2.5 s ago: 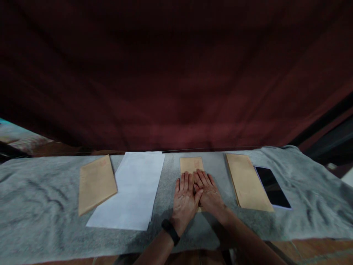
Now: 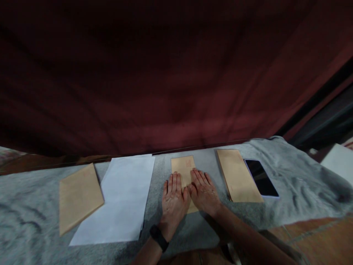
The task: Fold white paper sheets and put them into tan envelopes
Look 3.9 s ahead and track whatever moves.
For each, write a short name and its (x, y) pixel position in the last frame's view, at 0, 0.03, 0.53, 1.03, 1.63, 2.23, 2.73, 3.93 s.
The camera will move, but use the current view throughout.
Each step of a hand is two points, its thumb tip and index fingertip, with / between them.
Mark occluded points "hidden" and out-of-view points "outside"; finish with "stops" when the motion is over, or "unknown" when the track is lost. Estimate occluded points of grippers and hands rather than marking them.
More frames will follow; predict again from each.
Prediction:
tan envelope: (185, 182) (185, 182) (186, 182) (187, 182) (196, 169) (224, 149) (236, 174) (237, 178)
left hand: (183, 190)/(180, 175) (183, 190)/(180, 175) (179, 184)/(178, 173) (176, 179)/(170, 171) (190, 182)/(186, 174) (186, 179)/(183, 172) (181, 183)/(180, 178) (165, 185)/(165, 176)
right hand: (192, 186)/(191, 175) (192, 186)/(191, 174) (186, 201)/(186, 183) (180, 219)/(184, 184) (203, 176)/(193, 170) (226, 168)/(221, 171) (241, 188)/(243, 193) (228, 194)/(225, 195)

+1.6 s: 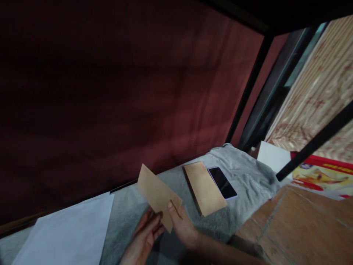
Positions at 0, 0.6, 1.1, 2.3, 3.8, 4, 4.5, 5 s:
tan envelope: (159, 197) (184, 168) (203, 188) stops
white paper sheet: (63, 241) (63, 241) (63, 241) (63, 241) (156, 228) (158, 228) (156, 230) (155, 230)
left hand: (157, 215)/(155, 205) (152, 213)/(150, 204) (146, 220)/(148, 213) (128, 231)/(128, 218) (150, 231)/(141, 216) (155, 231)/(145, 217) (152, 239)/(152, 215) (139, 243)/(132, 225)
right hand: (169, 202)/(160, 198) (188, 186)/(188, 189) (209, 201)/(212, 205) (198, 213)/(197, 214) (170, 211)/(168, 199) (172, 209)/(173, 192) (153, 234)/(147, 218) (167, 222)/(169, 201)

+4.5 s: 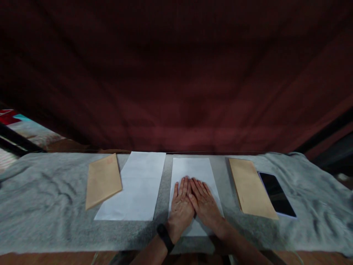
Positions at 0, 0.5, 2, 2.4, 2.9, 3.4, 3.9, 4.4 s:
left hand: (190, 198)/(193, 182) (181, 195)/(178, 180) (189, 180)/(192, 168) (181, 176)/(178, 165) (185, 174)/(185, 164) (185, 179)/(186, 167) (179, 174)/(175, 165) (188, 192)/(191, 179)
right hand: (192, 195)/(189, 182) (204, 193)/(209, 178) (194, 178)/(193, 169) (195, 175)/(197, 166) (198, 171)/(200, 162) (189, 167)/(189, 161) (207, 171)/(210, 163) (200, 196)/(198, 182)

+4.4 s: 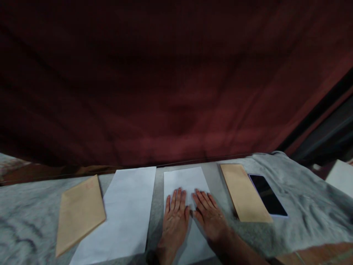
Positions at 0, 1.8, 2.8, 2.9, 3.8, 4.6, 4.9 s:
white paper sheet: (188, 208) (190, 216) (191, 190) (192, 192) (190, 198) stops
left hand: (184, 209)/(185, 193) (169, 211)/(163, 196) (175, 208)/(170, 212) (176, 206)/(169, 211) (170, 212)/(170, 202) (181, 201)/(182, 192) (190, 205)/(187, 189)
right hand: (196, 211)/(193, 196) (229, 224)/(206, 208) (214, 197)/(210, 189) (214, 196)/(213, 185) (208, 198)/(207, 186) (194, 203)/(193, 190) (199, 202)/(194, 190)

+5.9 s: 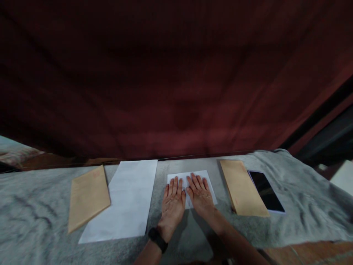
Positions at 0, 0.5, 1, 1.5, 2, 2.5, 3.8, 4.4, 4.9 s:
left hand: (181, 193)/(181, 180) (190, 188)/(186, 177) (185, 189)/(183, 176) (184, 189)/(181, 177) (181, 190)/(180, 178) (177, 189)/(173, 178) (183, 189)/(182, 177) stops
right hand: (189, 189)/(187, 178) (193, 190)/(188, 178) (197, 189)/(194, 178) (200, 184)/(202, 174) (190, 189)/(189, 179) (195, 188)/(197, 176) (190, 186)/(188, 176) (193, 185)/(194, 175) (197, 186)/(201, 174)

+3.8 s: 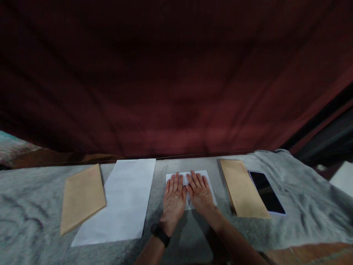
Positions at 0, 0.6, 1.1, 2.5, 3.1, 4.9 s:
left hand: (182, 189)/(181, 177) (183, 189)/(181, 176) (182, 190)/(179, 176) (184, 191)/(181, 178) (186, 194)/(185, 180) (188, 194)/(185, 180)
right hand: (189, 186)/(188, 176) (192, 186)/(193, 175) (196, 186)/(200, 174) (192, 188)/(193, 177) (194, 187)/(195, 176) unknown

